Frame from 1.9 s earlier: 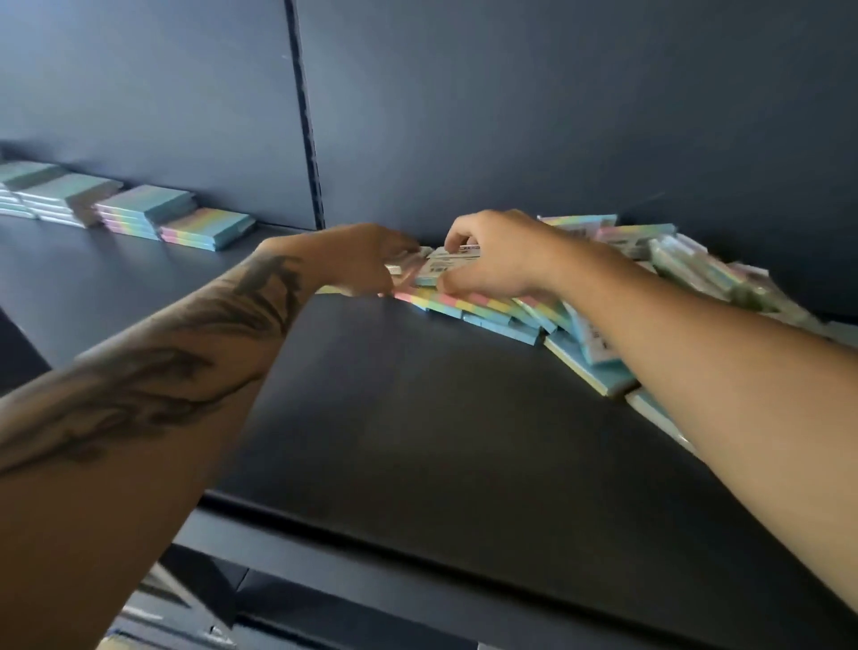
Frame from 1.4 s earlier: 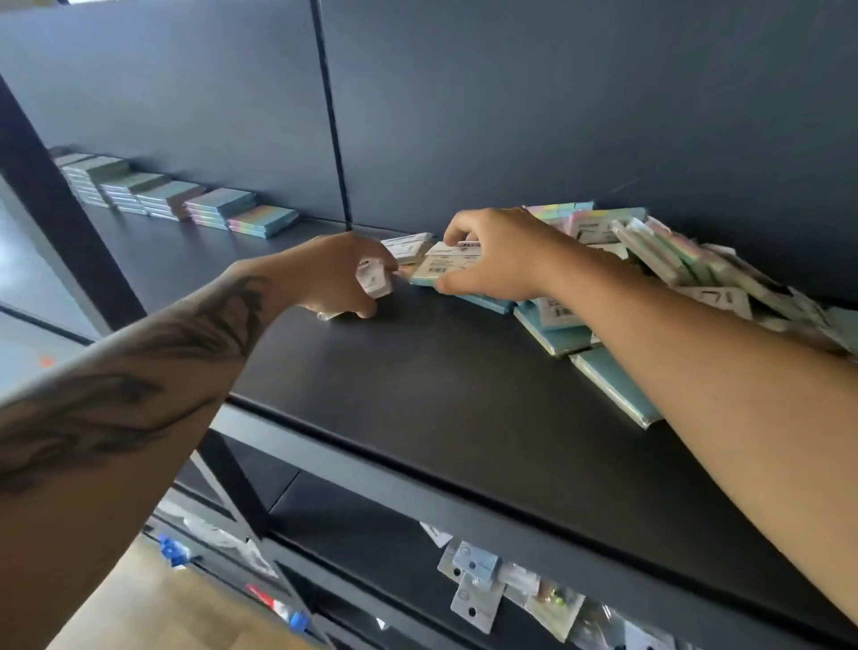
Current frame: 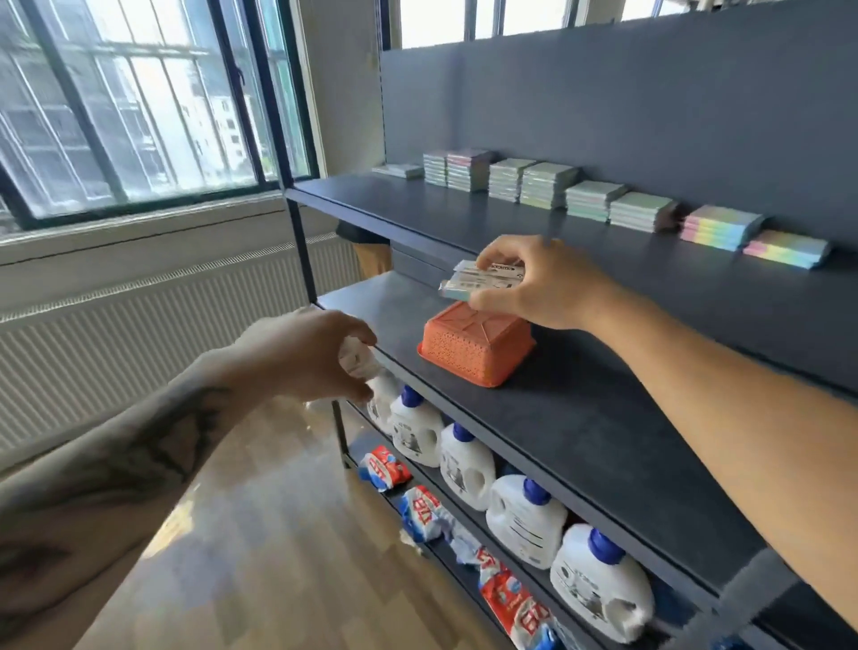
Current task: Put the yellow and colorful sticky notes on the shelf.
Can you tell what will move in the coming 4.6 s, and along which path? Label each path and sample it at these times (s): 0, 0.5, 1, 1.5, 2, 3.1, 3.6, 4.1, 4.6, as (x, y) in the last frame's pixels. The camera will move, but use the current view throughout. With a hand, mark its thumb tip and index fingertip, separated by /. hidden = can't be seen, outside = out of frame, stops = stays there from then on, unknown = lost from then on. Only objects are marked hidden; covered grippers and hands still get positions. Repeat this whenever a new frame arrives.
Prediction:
yellow sticky note pack: (354, 362) (442, 215) (517, 222) (510, 218) (518, 198) (507, 197) (544, 157) (549, 166) (549, 166)
rainbow striped sticky note pack: (480, 279) (515, 204) (576, 232) stops
left hand: (380, 392)/(386, 335) (457, 237)/(467, 193) (519, 232)/(544, 211) (489, 218)/(513, 212) (505, 212)/(513, 205) (501, 184)/(518, 188) (497, 207)/(513, 202) stops
right hand: (470, 298)/(474, 268) (508, 214)/(513, 194) (553, 235)/(567, 218) (515, 230)/(518, 216) (526, 196)/(526, 184) (491, 212)/(508, 187) (529, 171)/(545, 153) (537, 175)/(549, 166) (543, 171)/(556, 153)

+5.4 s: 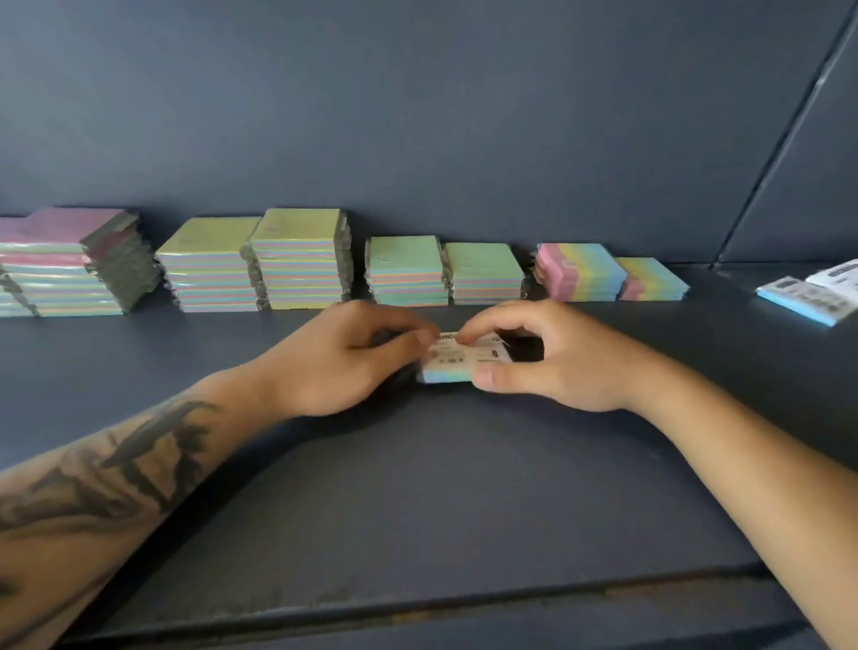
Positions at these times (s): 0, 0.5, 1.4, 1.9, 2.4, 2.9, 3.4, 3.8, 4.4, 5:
rainbow striped sticky note pack: (464, 357) (458, 331) (453, 330) (672, 331) (647, 253) (644, 262) (644, 265) (638, 267) (635, 267) (651, 265)
left hand: (430, 339)/(437, 344) (415, 335)/(413, 334) (423, 309)/(427, 330) (629, 374)/(602, 358) (662, 377)/(585, 332) (668, 375)/(582, 335) (655, 377)/(584, 337) (658, 376)/(586, 337) (657, 376)/(585, 337) (664, 380)/(586, 341)
right hand: (470, 376)/(456, 346) (465, 303)/(472, 311) (454, 376)/(468, 268) (655, 383)/(637, 286) (634, 282)/(649, 250) (641, 293)/(635, 263) (642, 288)/(623, 256) (634, 290)/(623, 252) (633, 290)/(626, 257) (668, 308)/(681, 240)

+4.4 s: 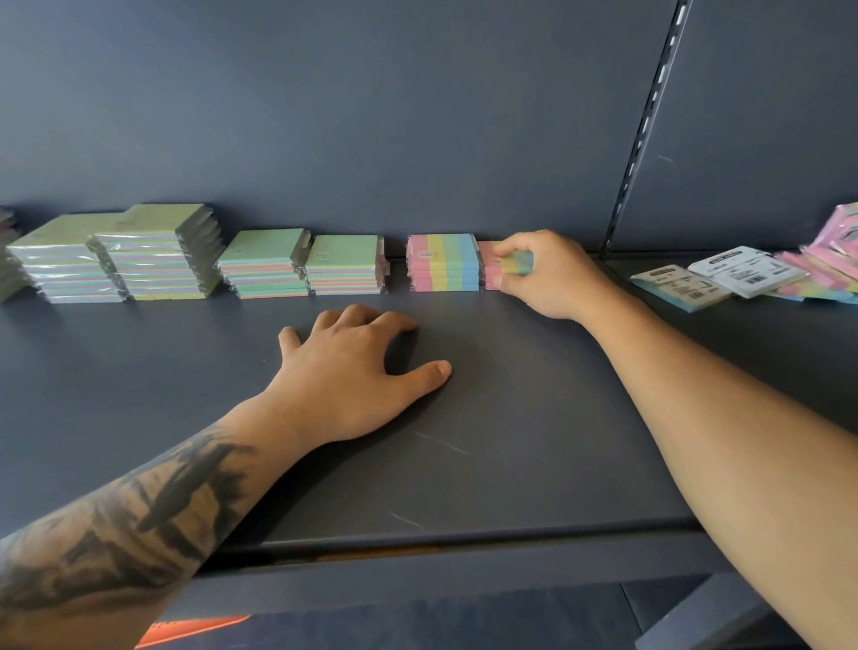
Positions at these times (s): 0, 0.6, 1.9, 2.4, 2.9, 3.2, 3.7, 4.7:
yellow sticky note pack: (748, 269) (748, 269) (748, 269) (752, 263) (771, 283) (819, 323) outside outside
left hand: (450, 358)/(419, 323) (452, 361)/(418, 327) outside outside/(780, 239) outside/(819, 269) outside outside unknown
right hand: (496, 279)/(495, 247) (518, 295)/(538, 228) outside outside outside outside outside outside

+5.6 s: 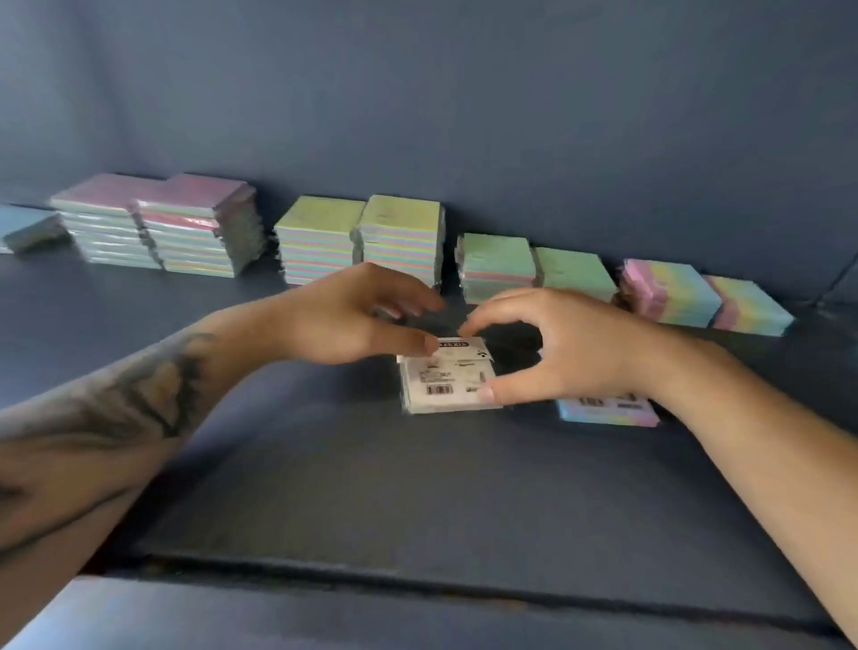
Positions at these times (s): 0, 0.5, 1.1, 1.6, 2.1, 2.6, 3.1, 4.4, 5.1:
yellow sticky note pack: (448, 375) (446, 337) (449, 310) (430, 316) (421, 285) (321, 227) (314, 207) (321, 207) (321, 207)
rainbow striped sticky note pack: (607, 406) (607, 406) (607, 406) (607, 406) (607, 406) (607, 406) (607, 406) (626, 383) (631, 334)
left hand: (438, 354)/(444, 312) (421, 398)/(449, 342) (433, 290)/(421, 272) (437, 284)/(429, 268) (394, 264)/(408, 262) (282, 288)/(289, 283) (272, 348)/(269, 308) (585, 406)/(583, 357) (583, 327)/(567, 328)
right hand: (478, 395)/(455, 334) (480, 342)/(488, 364) (468, 346)/(485, 330) (449, 351)/(453, 240) (424, 348)/(459, 220) (303, 278)/(320, 212) (299, 232)/(322, 201) (618, 399)/(617, 375) (611, 364)/(609, 320)

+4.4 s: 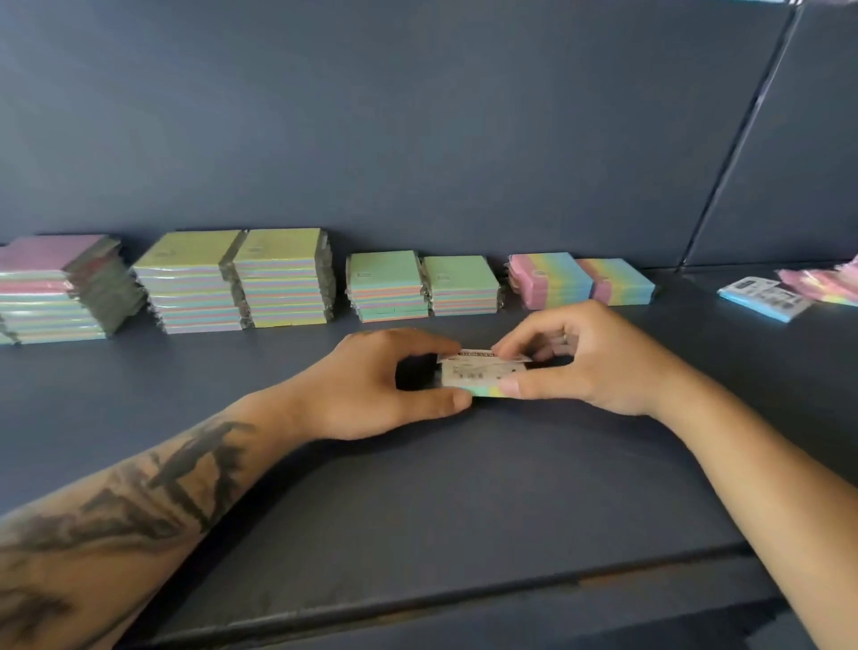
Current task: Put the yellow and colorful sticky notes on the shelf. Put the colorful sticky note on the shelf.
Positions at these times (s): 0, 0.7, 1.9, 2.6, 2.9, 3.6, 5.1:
rainbow striped sticky note pack: (483, 374) (476, 327) (686, 253) (629, 265) (624, 266) (620, 265) (609, 266)
left hand: (468, 402)/(468, 355) (452, 328)/(445, 330) (606, 361)/(559, 333) (618, 379)/(566, 340) (617, 379)/(564, 343) (635, 357)/(578, 307) (725, 408)/(655, 367)
right hand: (501, 389)/(497, 366) (486, 357)/(481, 317) (654, 274)/(656, 246) (618, 282)/(611, 266) (609, 279)/(596, 267) (619, 284)/(600, 259) (732, 373)/(699, 309)

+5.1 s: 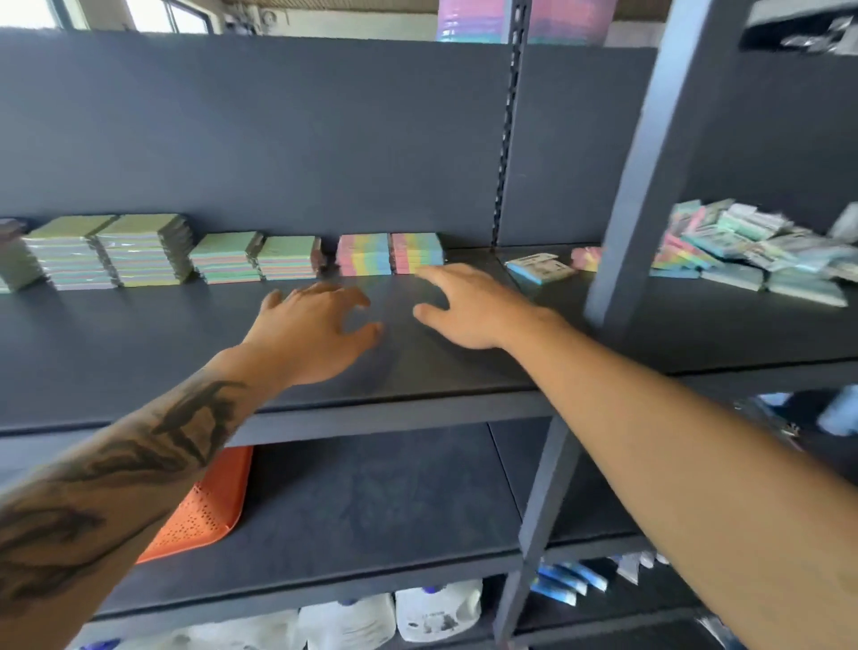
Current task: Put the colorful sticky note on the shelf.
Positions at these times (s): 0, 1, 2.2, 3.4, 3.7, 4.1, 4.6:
rainbow striped sticky note pack: (540, 268) (540, 268) (579, 284) hidden hidden outside (201, 313)
rainbow striped sticky note pack: (587, 257) (587, 257) (604, 249) outside outside (87, 407) (278, 316)
left hand: (382, 322)/(369, 303) (806, 348)/(746, 316) (628, 282)/(587, 283) unknown
right hand: (416, 306)/(420, 266) (853, 353)/(811, 327) (635, 263)/(617, 245) outside outside (96, 453)/(58, 425) (271, 339)/(260, 316)

